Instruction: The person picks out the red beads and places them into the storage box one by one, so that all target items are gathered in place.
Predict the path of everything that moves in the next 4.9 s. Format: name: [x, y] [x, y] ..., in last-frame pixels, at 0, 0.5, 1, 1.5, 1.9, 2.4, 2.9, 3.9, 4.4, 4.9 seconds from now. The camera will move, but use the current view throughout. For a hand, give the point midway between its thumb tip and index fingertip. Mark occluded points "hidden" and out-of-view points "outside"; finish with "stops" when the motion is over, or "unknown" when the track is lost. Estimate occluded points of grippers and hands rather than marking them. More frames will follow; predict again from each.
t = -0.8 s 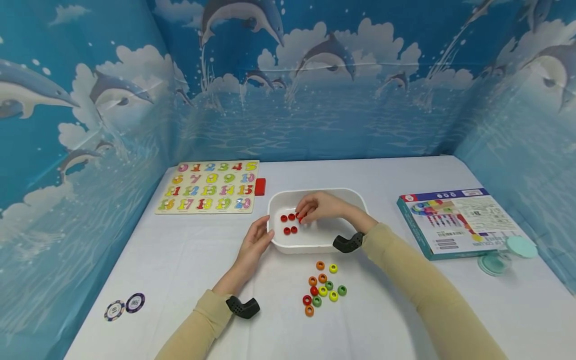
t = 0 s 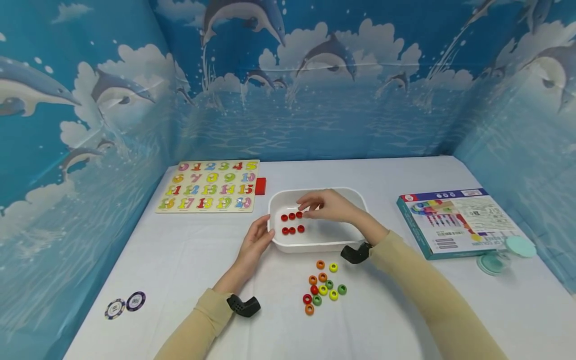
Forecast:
red bead: [314, 290] [314, 290] [315, 291] [317, 284] [319, 235] [310, 224] stops
red bead: [307, 299] [307, 299] [307, 299] [307, 299] [307, 299] [307, 299] [307, 299] [307, 299] [305, 297] [316, 259]
right hand: [309, 210] [324, 271] [322, 291] [324, 285] [326, 238] [317, 223] [315, 224] [317, 301] [313, 299] [322, 262]

